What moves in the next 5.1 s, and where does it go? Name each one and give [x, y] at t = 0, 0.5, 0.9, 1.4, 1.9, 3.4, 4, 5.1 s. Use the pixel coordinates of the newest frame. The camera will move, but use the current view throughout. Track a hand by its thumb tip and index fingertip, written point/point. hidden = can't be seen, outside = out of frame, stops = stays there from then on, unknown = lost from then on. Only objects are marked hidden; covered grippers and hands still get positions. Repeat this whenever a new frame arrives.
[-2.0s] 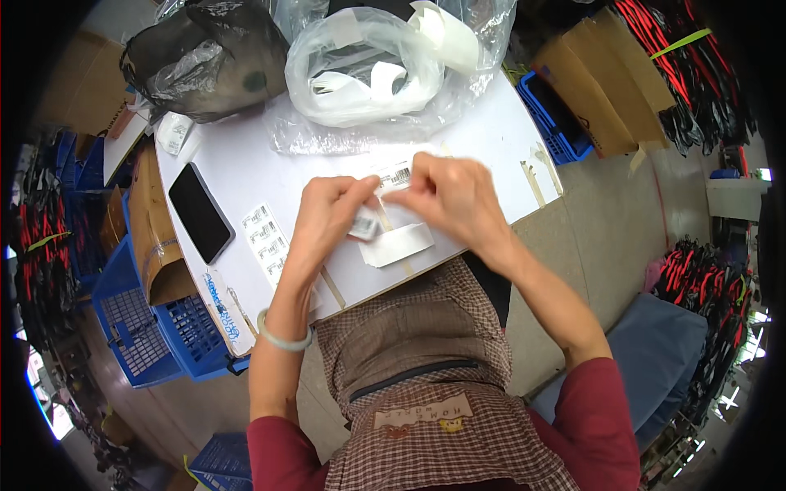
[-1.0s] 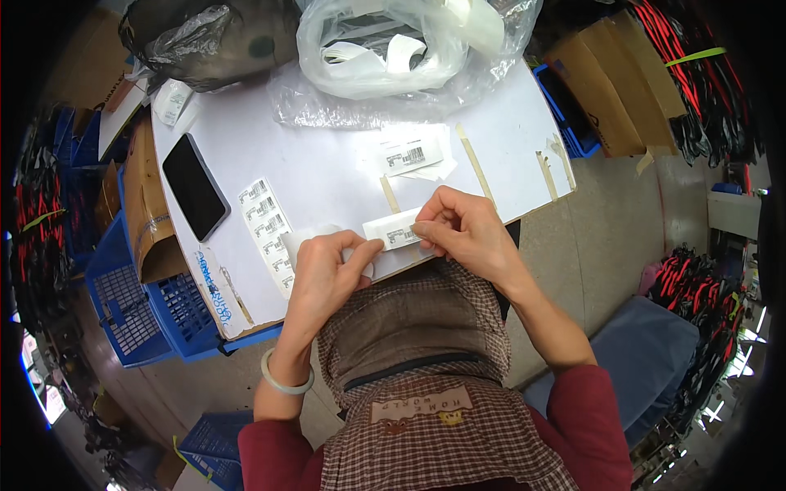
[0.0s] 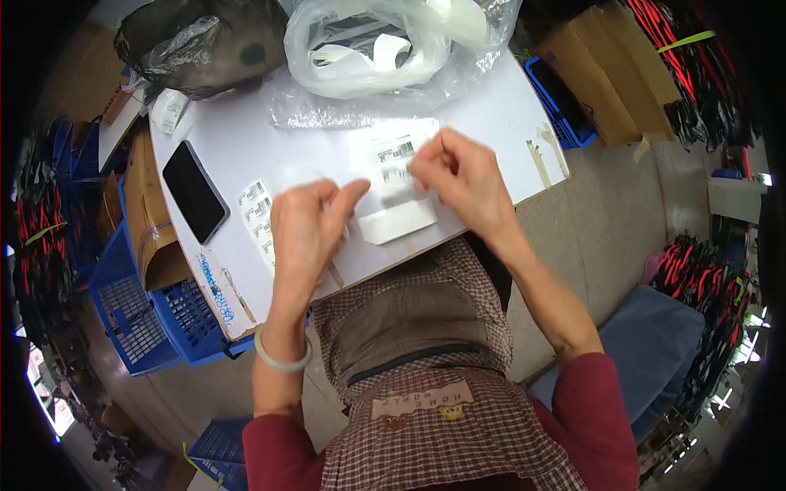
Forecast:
barcode sticker backing strip: [301, 182] [374, 176] [400, 119] [445, 12] [445, 6] [447, 14] stops
barcode sticker backing strip: [259, 221] [259, 221] [259, 221] [259, 221] [244, 258] [376, 265] [391, 346] [390, 305]
white paper tag: [397, 176] [397, 147] stops
barcode sticker: [397, 174] [394, 148] stops
barcode sticker: hidden hidden hidden hidden hidden hidden [367, 294] [400, 288]
left hand: [360, 184]/[349, 216] [364, 170]/[377, 166] [379, 224]/[408, 202] [264, 249]/[235, 246] [286, 235]/[244, 234] [350, 258]/[354, 260] [390, 301]/[397, 290] [408, 296]/[394, 271]
right hand: [417, 165]/[423, 168] [401, 178]/[408, 174] [410, 139]/[390, 122] [453, 12]/[474, 7] [457, 2]/[470, 4] [418, 280]/[434, 268] [403, 285]/[395, 254] [404, 281]/[410, 285]

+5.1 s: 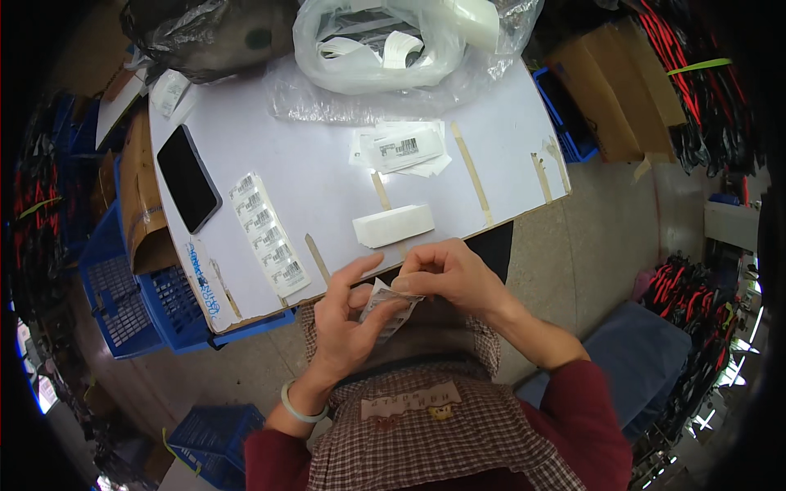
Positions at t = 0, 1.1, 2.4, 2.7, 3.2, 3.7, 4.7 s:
barcode sticker backing strip: [386, 312] hidden [340, 262] [345, 293] [344, 292] [330, 253] [334, 284]
white paper tag: [394, 225] [390, 227] [394, 222] [389, 224] [388, 226] [395, 162] [398, 154]
barcode sticker: [393, 292] [404, 207] [406, 191] [392, 234] [392, 230] [391, 162] [392, 156]
left hand: [400, 301]/[388, 275] [377, 245]/[367, 257] [372, 247]/[358, 249] [372, 234]/[361, 251] [375, 232]/[363, 251] [366, 177]/[348, 207] [352, 255]/[341, 246]
right hand: [398, 285]/[403, 290] [426, 232]/[428, 204] [432, 232]/[422, 194] [411, 229]/[420, 232] [410, 225]/[418, 229] [405, 160]/[420, 167] [425, 203]/[429, 193]

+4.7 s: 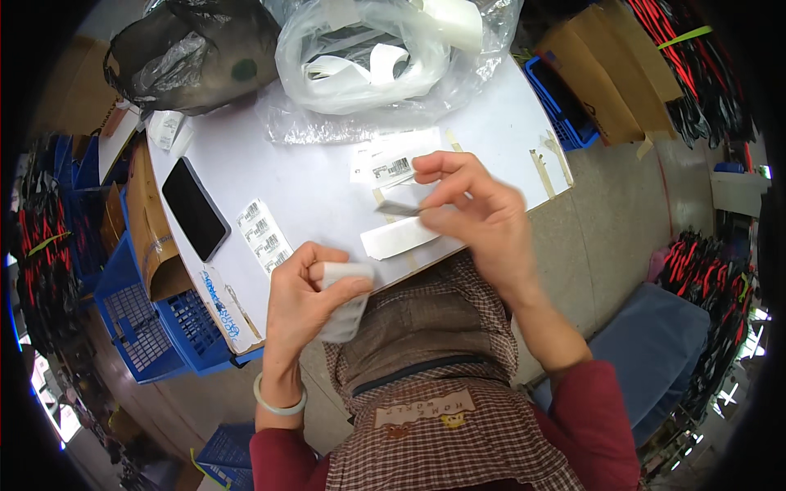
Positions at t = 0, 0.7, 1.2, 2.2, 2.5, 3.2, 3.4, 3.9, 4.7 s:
barcode sticker backing strip: [345, 301] [352, 306] [350, 297] [364, 284] [336, 304] [357, 299] [357, 300] [364, 299] [311, 263]
white paper tag: [398, 237] [390, 239] [396, 228] [399, 163] [399, 163] [399, 163] [399, 163] [399, 163] hidden
white paper tag: hidden hidden hidden hidden [397, 236] [390, 238] [390, 237] [394, 236] [397, 162]
barcode sticker: [398, 209] [397, 242] [397, 228] [393, 166] [393, 166] [393, 166] [393, 166] [393, 166] hidden
barcode sticker: hidden hidden hidden [358, 249] [420, 196] [397, 242] [397, 240] [400, 238] [391, 163]
left hand: [360, 272]/[349, 263] [375, 247]/[365, 266] [378, 221]/[363, 254] [368, 257]/[364, 243] [348, 278]/[340, 273] [377, 248]/[365, 264] [378, 247]/[366, 263] [389, 238]/[371, 263] [344, 188]/[338, 228]
right hand: [424, 216]/[427, 205] [412, 231]/[421, 231] [415, 211]/[422, 210] [380, 251]/[380, 236] [449, 220]/[450, 202] [414, 235]/[420, 235] [413, 233]/[420, 232] [409, 231]/[416, 227] [394, 161]/[414, 153]

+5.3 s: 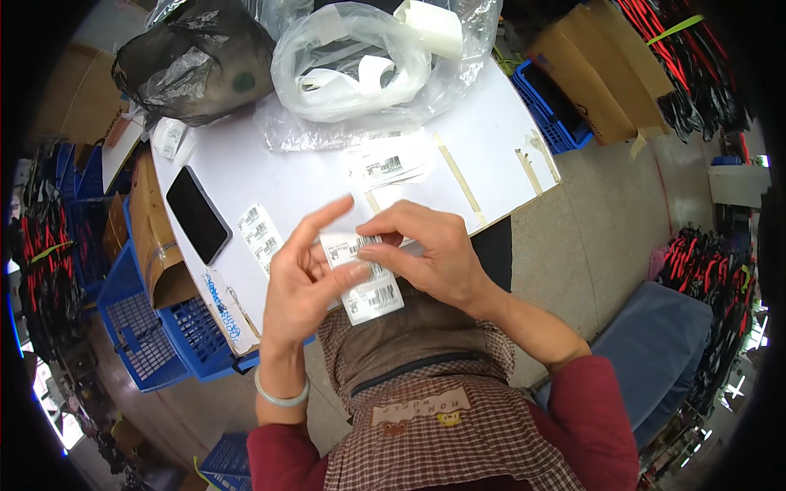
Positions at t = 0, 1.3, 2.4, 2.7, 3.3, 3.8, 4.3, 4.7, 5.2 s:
barcode sticker backing strip: [364, 280] [326, 243] [330, 239] [330, 240] [328, 234] [328, 232] [336, 232] [344, 240] [356, 234]
white paper tag: hidden [381, 241] [385, 240] [391, 236] [394, 235] [388, 237] [390, 237] [385, 169] [388, 167]
barcode sticker: [351, 247] [356, 212] [357, 214] [369, 205] [371, 204] [392, 241] [396, 241] [383, 169] [385, 169]
left hand: [363, 257]/[357, 216] [387, 262]/[368, 255] [387, 259]/[372, 253] [387, 257]/[372, 251] [381, 243]/[368, 261] [375, 248]/[369, 258] [384, 242]/[370, 259] [363, 187]/[344, 209] [351, 214]/[356, 189]
right hand: [368, 254]/[366, 230] [406, 244]/[372, 214] [417, 243]/[374, 210] [428, 235]/[386, 203] [427, 236]/[391, 207] [405, 232]/[413, 232] [409, 231]/[417, 231] [389, 165]/[405, 161] [367, 223]/[370, 202]

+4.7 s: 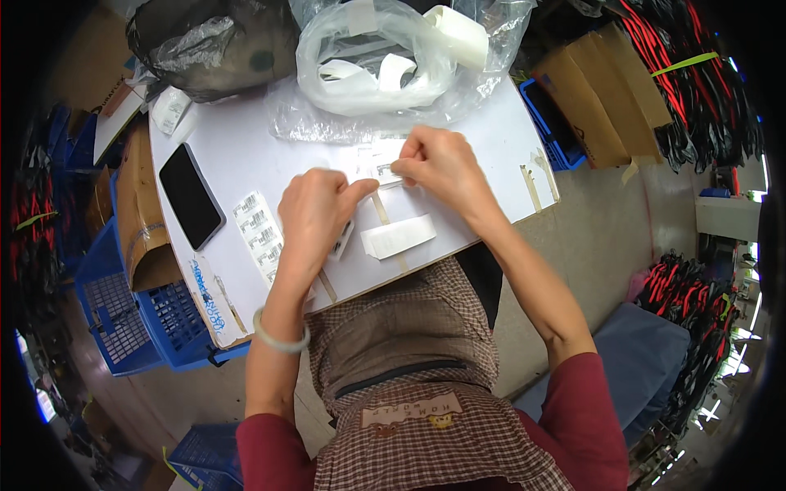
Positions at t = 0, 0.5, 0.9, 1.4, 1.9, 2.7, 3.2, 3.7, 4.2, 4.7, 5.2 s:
barcode sticker backing strip: [340, 239] [359, 234] [340, 283] [321, 245] [312, 242] [357, 214] [348, 271] [299, 263] [302, 261] [325, 245] [327, 248]
white paper tag: [399, 236] [399, 236] [399, 236] [386, 241] [386, 240] [398, 168] stops
barcode sticker: hidden [361, 214] [398, 213] [391, 245] [394, 245] [395, 170] stops
barcode sticker: hidden [361, 246] hidden hidden hidden [357, 219] [385, 223] [390, 246] [406, 239] [439, 202] [422, 210]
left hand: [366, 187]/[343, 208] [357, 213]/[361, 188] [351, 275]/[346, 267] [372, 250]/[363, 267] [376, 246]/[360, 267] [364, 175]/[366, 193] [353, 265]/[350, 262] [374, 252]/[367, 272] [377, 250]/[370, 270] [395, 274]/[371, 261] [401, 266]/[382, 261]
right hand: [394, 168]/[410, 165] [373, 224]/[378, 203] [421, 222]/[423, 210] [405, 238]/[413, 238] [403, 235]/[415, 233] [392, 184]/[411, 174] [411, 226]/[412, 217] [405, 239]/[415, 239] [419, 229]/[426, 230] [454, 227]/[457, 205] [443, 234]/[440, 214]

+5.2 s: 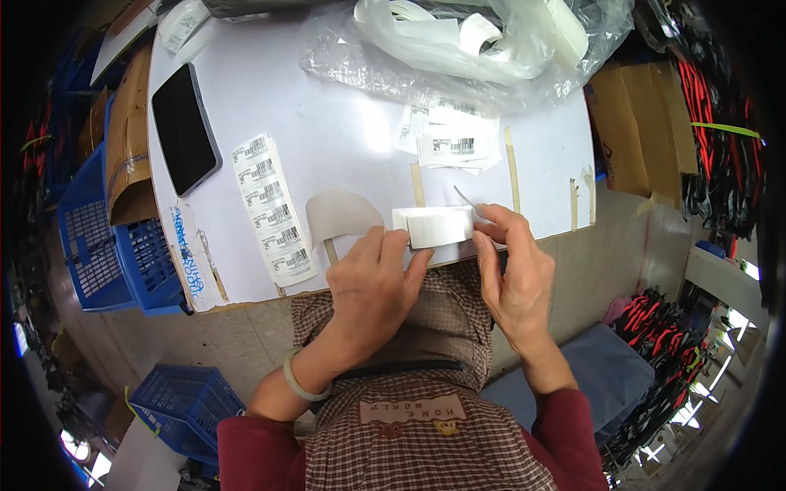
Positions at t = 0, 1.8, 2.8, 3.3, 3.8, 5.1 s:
barcode sticker backing strip: [343, 216] [341, 212] [347, 202] [323, 107] [616, 17] [579, 32]
barcode sticker backing strip: [273, 211] [273, 211] [273, 211] [273, 211] [273, 211] [360, 286]
white paper tag: [438, 227] [436, 223] [418, 221] [437, 138] [469, 145] [469, 145]
barcode sticker: [467, 199] [428, 203] [429, 228] [436, 139] [464, 146] [464, 146]
left hand: [424, 254]/[405, 245] [416, 230]/[394, 243] [415, 222]/[391, 244] [411, 140]/[382, 155] [430, 252]/[447, 209] [366, 270]/[374, 250]
right hand: [483, 232]/[489, 211] [460, 238]/[459, 207] [445, 221]/[452, 221] [448, 129]/[479, 128] [632, 52]/[623, 28] [403, 305]/[404, 284]

